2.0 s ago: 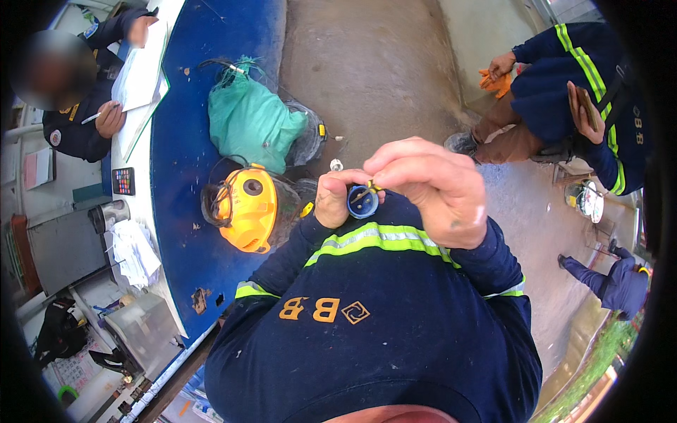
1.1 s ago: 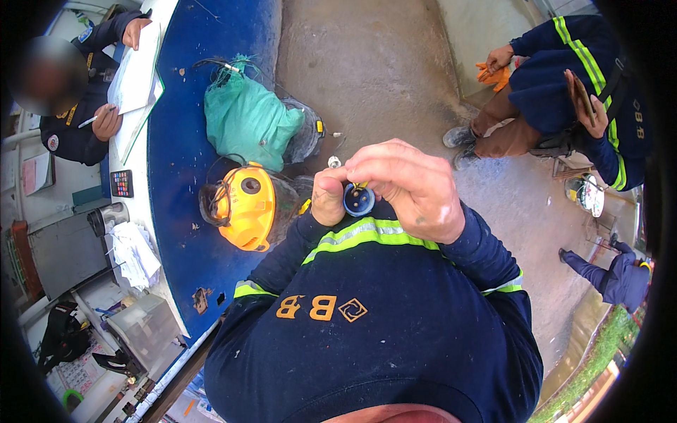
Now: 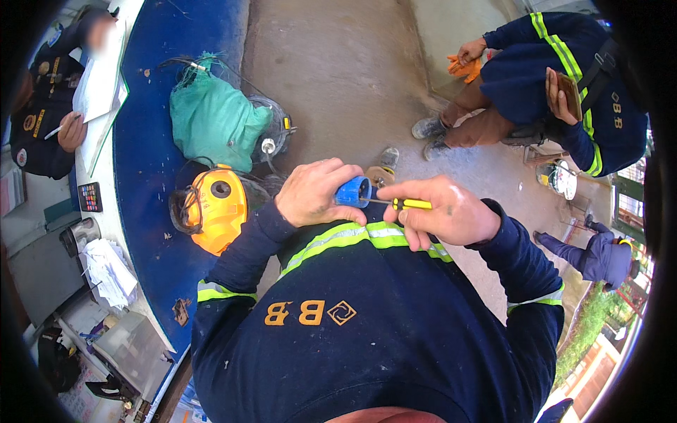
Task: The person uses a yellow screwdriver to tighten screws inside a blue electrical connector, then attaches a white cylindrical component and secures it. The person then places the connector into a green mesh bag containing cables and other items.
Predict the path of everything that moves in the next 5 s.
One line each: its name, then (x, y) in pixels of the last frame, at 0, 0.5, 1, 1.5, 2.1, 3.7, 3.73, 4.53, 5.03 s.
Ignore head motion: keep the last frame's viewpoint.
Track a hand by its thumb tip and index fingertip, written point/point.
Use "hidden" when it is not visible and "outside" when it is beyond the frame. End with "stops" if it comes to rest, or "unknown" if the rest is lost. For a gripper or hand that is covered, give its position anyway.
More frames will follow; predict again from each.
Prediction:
blue electrical connector: (352, 192) (365, 202) (361, 204) (336, 175) (356, 181) (351, 172) (352, 172) (342, 164) (341, 165)
yellow and black screwdriver: (403, 203) (386, 215) (395, 200) (353, 133) (355, 148) (330, 147) (329, 142) (320, 120) (320, 125)
left hand: (360, 223)/(358, 175) (361, 212)/(367, 188) (362, 219)/(366, 194) (368, 184)/(352, 157) (379, 205)/(373, 181) (378, 186)/(360, 168) (377, 185)/(359, 168) (370, 177)/(353, 164) (367, 178)/(352, 164)
right hand: (405, 221)/(385, 202) (398, 225)/(389, 215) (403, 223)/(390, 204) (328, 166)/(349, 115) (356, 154)/(356, 138) (335, 108)/(331, 102) (336, 110)/(329, 103) (330, 83)/(312, 93) (321, 92)/(310, 92)

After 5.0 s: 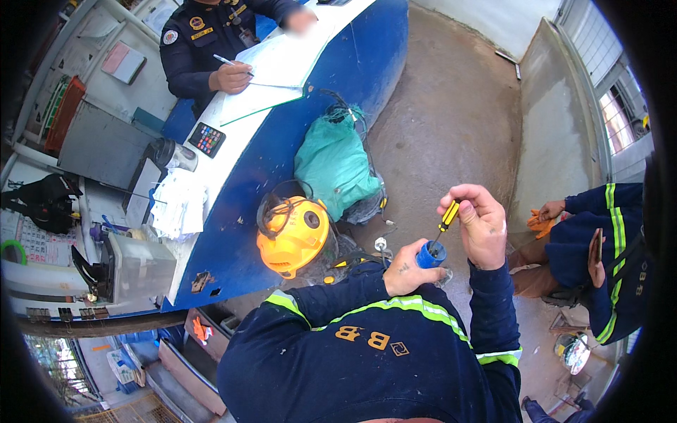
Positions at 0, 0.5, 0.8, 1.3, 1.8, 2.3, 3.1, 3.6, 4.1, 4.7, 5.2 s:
blue electrical connector: (431, 255) (431, 254) (427, 253) (419, 261) (411, 276) (409, 273) hidden hidden (406, 257) (412, 275) (405, 269)
yellow and black screwdriver: (447, 219) (444, 215) (448, 217) (438, 249) hidden hidden hidden hidden hidden hidden (448, 285)
left hand: (443, 273)/(437, 258) (443, 273)/(437, 260) (440, 273)/(436, 257) (436, 273)/(432, 249) (433, 286)/(428, 258) (430, 283)/(424, 253) (438, 276)/(438, 256) (434, 279)/(433, 258) (432, 281)/(429, 257) (435, 278)/(430, 250) (433, 276)/(423, 245)
right hand: (460, 200)/(451, 195) (456, 196)/(449, 190) (456, 200)/(450, 197) (446, 242)/(441, 228) (436, 272)/(430, 256) (439, 271)/(442, 258) (430, 267)/(435, 251) (433, 282)/(436, 265) (430, 289)/(432, 273) (426, 276)/(431, 258) (447, 259)/(446, 258)

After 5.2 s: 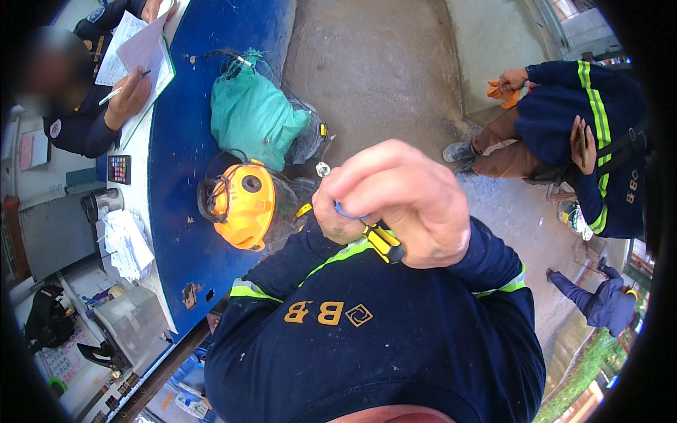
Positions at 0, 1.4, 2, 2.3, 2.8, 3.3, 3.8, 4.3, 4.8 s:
blue electrical connector: (349, 208) hidden hidden (342, 182) hidden hidden hidden hidden hidden
yellow and black screwdriver: (381, 242) hidden hidden hidden hidden hidden hidden hidden (359, 195)
right hand: (372, 201)/(358, 209) (358, 236)/(347, 213) (354, 225)/(337, 207) (359, 231)/(346, 214) (353, 223)/(341, 203) (358, 220)/(352, 198) (355, 222)/(338, 209) (353, 223)/(349, 198) (358, 220)/(357, 194)

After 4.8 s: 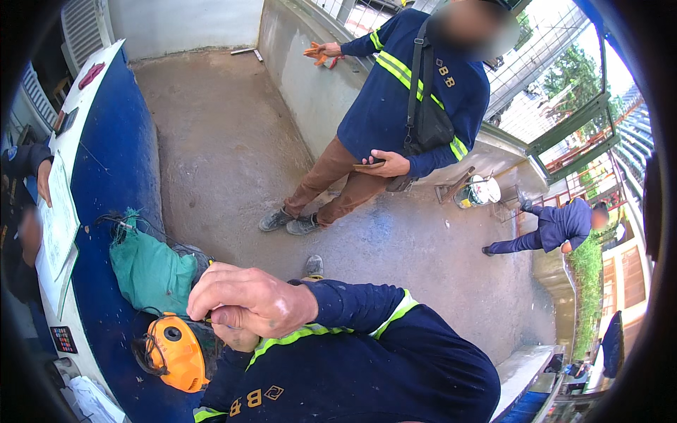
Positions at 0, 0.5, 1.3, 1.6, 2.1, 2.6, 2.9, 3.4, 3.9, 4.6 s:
blue electrical connector: hidden hidden (247, 312) (245, 312) (244, 314) (248, 307) (246, 305) (246, 304) (236, 295) (254, 289)
yellow and black screwdriver: (207, 319) (212, 314) (220, 304) (221, 301) (213, 311) (206, 320) (205, 311) (234, 291) (260, 273) hidden
right hand: (215, 334)/(206, 319) (224, 330)/(210, 313) (226, 314)/(216, 295) (225, 308)/(214, 291) (218, 321)/(197, 306) (215, 311)/(197, 305) (212, 305)/(197, 303) (217, 300)/(198, 312) (250, 288)/(235, 260) (242, 298)/(239, 275)

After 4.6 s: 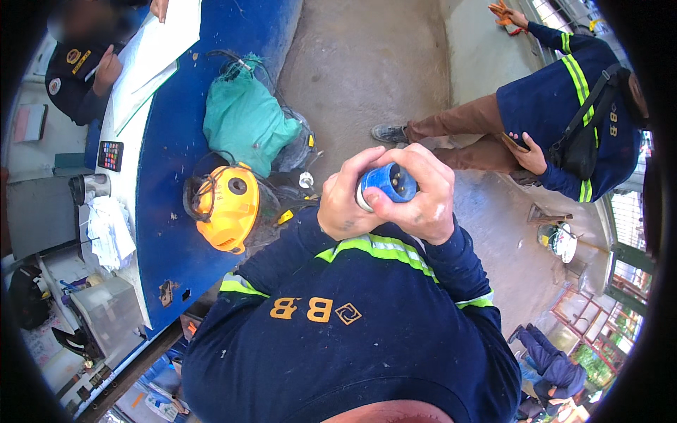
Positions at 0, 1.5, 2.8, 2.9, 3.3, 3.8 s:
blue electrical connector: (387, 185) (481, 202) (415, 183) (408, 190) (343, 138) (302, 138)
yellow and black screwdriver: hidden hidden hidden hidden (457, 159) (502, 136)
white cylindrical connector housing: (362, 197) (382, 200) (388, 208) (381, 203) (351, 192) (326, 196)
left hand: (400, 205)/(376, 145) (401, 224)/(402, 177) (405, 233)/(397, 153) (405, 232)/(403, 169) (350, 183)/(329, 110) (315, 192)/(277, 107)
right hand: (372, 188)/(386, 162) (456, 243)/(488, 154) (396, 221)/(423, 156) (388, 225)/(417, 156) (459, 168)/(480, 135) (516, 160)/(547, 84)

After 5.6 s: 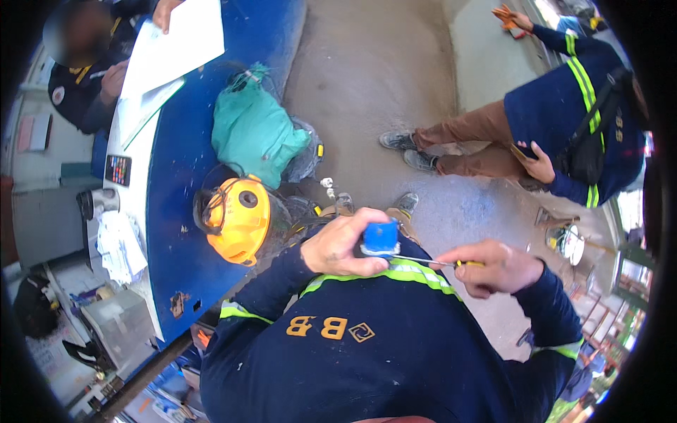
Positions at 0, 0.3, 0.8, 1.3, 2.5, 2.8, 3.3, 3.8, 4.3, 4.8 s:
blue electrical connector: (380, 238) (395, 242) (370, 202) (349, 202) (345, 212) (339, 211) (334, 222) (340, 221) (348, 212) (331, 225)
yellow and black screwdriver: (453, 263) (435, 265) (433, 218) (405, 188) (408, 197) (406, 205) (397, 226) (393, 228) (394, 230) (430, 232)
white cylindrical connector housing: hidden hidden (368, 240) (355, 243) (356, 248) (353, 247) (352, 251) stops
left hand: (382, 269)/(386, 221) (398, 264)/(401, 227) (369, 216)/(377, 194) (335, 221)/(349, 195) (333, 238)/(341, 200) (326, 240)/(336, 200) (326, 259)/(328, 208) (339, 256)/(333, 205) (324, 235)/(348, 201) (314, 273)/(322, 211)
right hand: (457, 272)/(437, 268) (453, 272)/(436, 264) (420, 243)/(433, 206) (427, 203)/(420, 145) (438, 199)/(424, 162) (463, 203)/(436, 156) (462, 222)/(439, 162) (515, 163)/(476, 199) (561, 238)/(494, 279) (558, 188)/(525, 228)

